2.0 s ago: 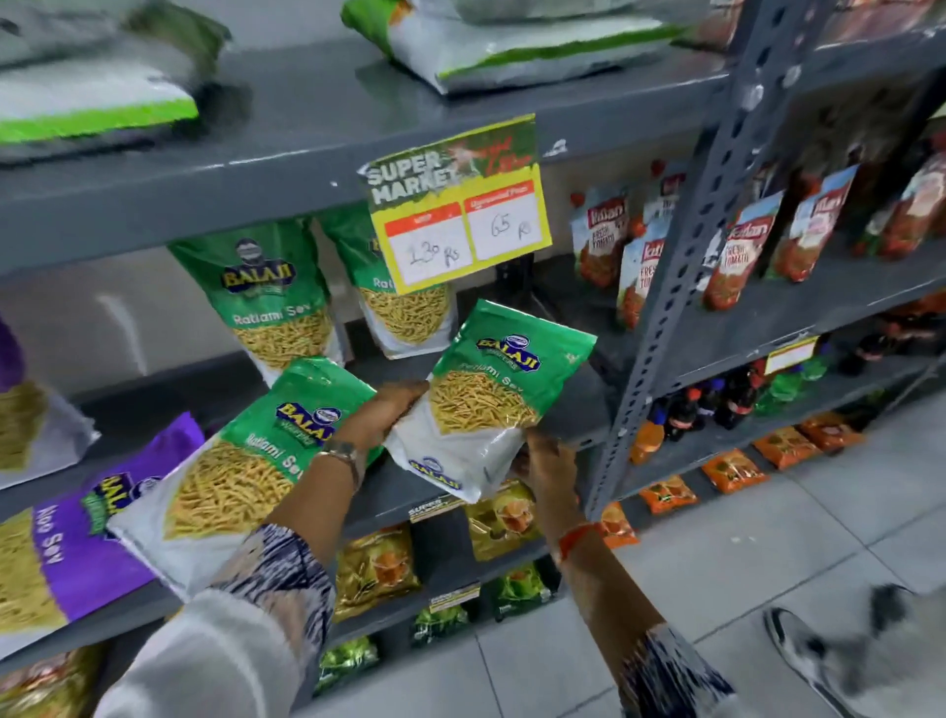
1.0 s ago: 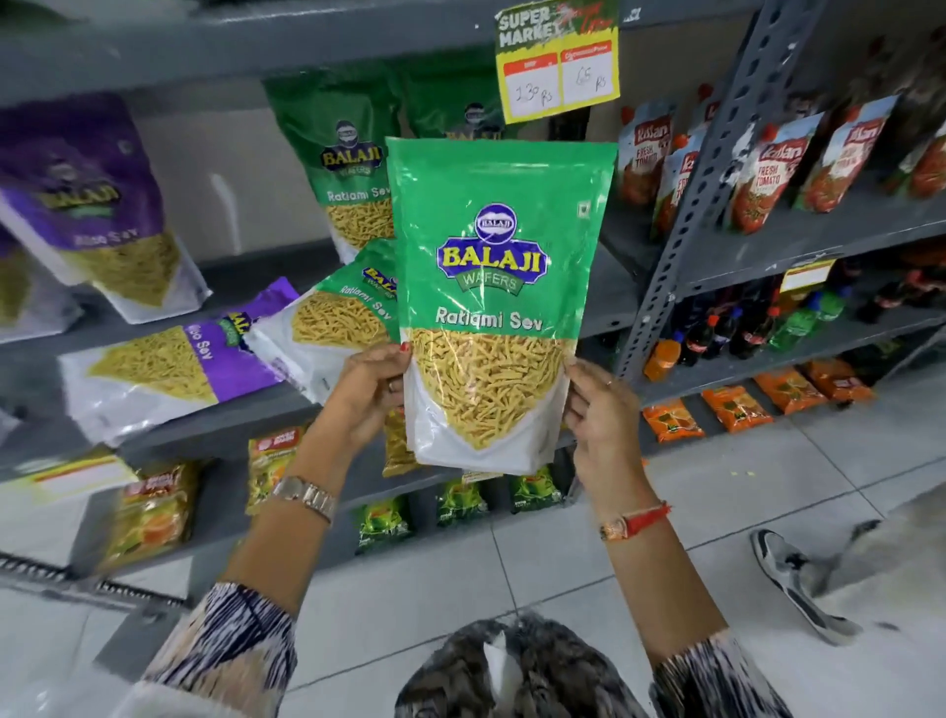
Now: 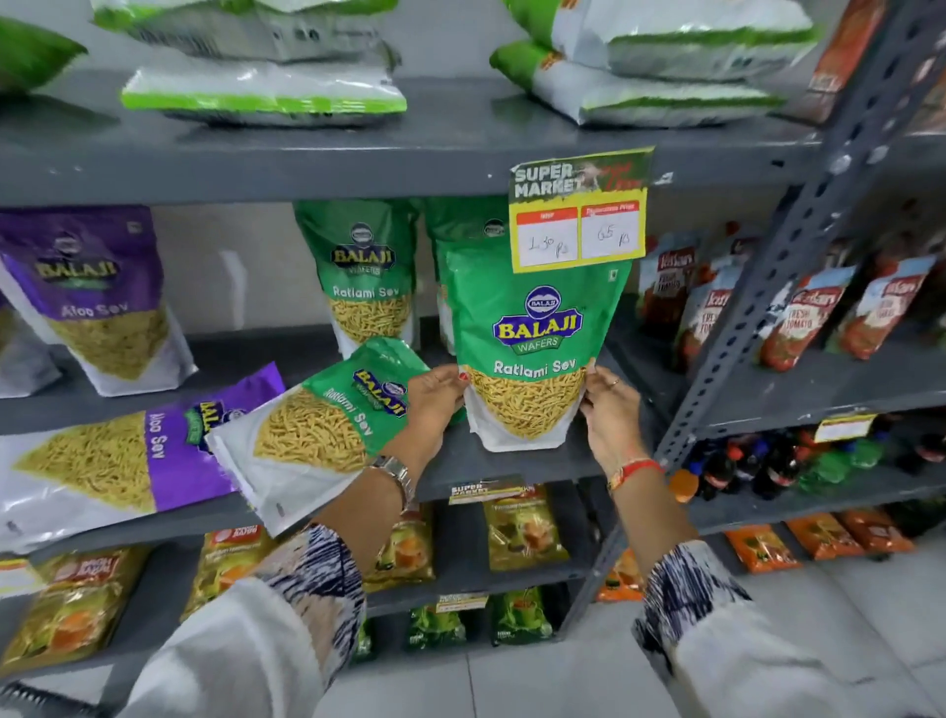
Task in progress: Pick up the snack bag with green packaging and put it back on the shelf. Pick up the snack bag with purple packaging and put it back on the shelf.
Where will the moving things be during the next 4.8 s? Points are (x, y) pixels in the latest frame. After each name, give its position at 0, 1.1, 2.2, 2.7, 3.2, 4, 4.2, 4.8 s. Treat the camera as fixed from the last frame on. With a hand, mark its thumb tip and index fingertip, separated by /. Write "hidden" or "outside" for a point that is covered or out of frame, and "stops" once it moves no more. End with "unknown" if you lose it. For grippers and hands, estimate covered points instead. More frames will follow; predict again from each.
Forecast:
green Balaji Ratlami Sev bag: (318, 429) (345, 428) (311, 400) (355, 358) (376, 347) (387, 352) stops
left hand: (465, 386)/(467, 375) (316, 391)/(309, 402) (210, 437)/(208, 448) (280, 397)/(286, 392) (309, 376)/(319, 373) (252, 399)/(256, 384) (182, 419)/(192, 402) (133, 405)/(117, 431)
right hand: (582, 376)/(569, 370) (394, 475)/(373, 475) (415, 419)/(406, 418) (434, 372)/(431, 362) (445, 365)/(440, 358) (427, 427)/(438, 414) (322, 503)/(319, 498) (144, 514)/(150, 518)

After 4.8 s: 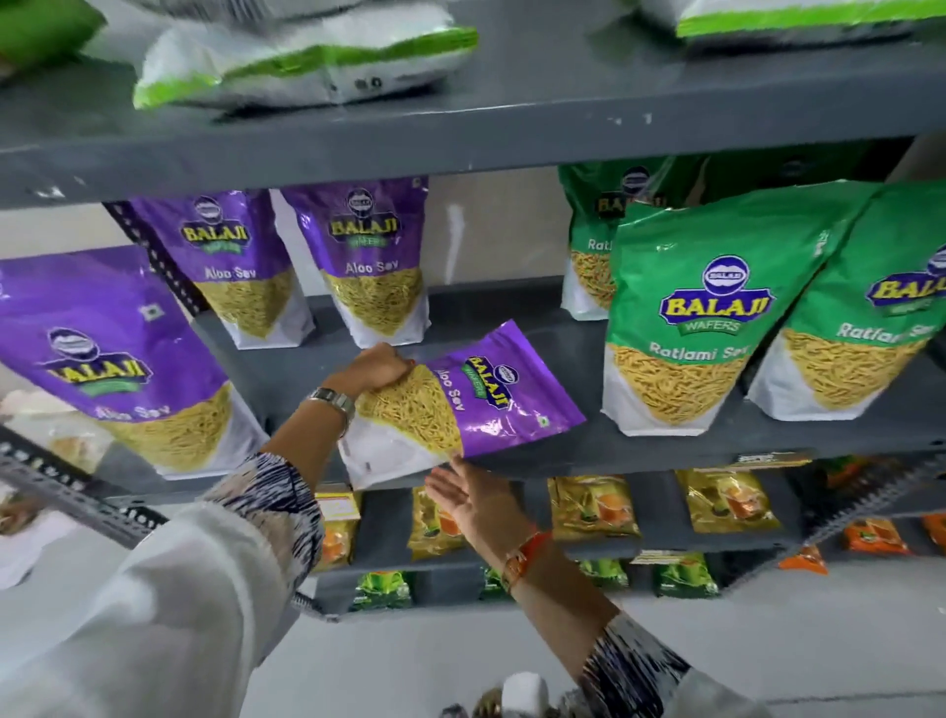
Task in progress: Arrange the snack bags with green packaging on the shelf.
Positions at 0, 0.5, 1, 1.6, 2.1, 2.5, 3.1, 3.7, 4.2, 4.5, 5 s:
green Balaji Ratlami Sev bag: (707, 314) (707, 314) (707, 314) (707, 314) (707, 314) (707, 314) (707, 314) (707, 314) (707, 314) (683, 314) (665, 316)
purple Balaji Aloo Sev bag: (451, 406) (442, 401) (440, 404) (380, 383) (342, 340) (345, 344) (323, 342) (309, 354) stops
left hand: (415, 360)/(403, 384) (393, 385)/(393, 395) (360, 440)/(352, 435) (320, 419)/(324, 408) (291, 371)/(290, 358) (353, 425)/(308, 377) (332, 421)/(291, 377) (346, 440)/(252, 404) (586, 408)/(542, 357) (681, 388)/(617, 346) (656, 392)/(607, 351)
right hand: (450, 464)/(440, 465) (469, 445)/(470, 450) (540, 426)/(536, 432) (467, 394)/(466, 392) (411, 350)/(410, 349) (370, 397)/(397, 362) (349, 410)/(375, 369) (376, 431)/(418, 386) (660, 399)/(707, 390) (675, 380)/(711, 341) (672, 392)/(693, 361)

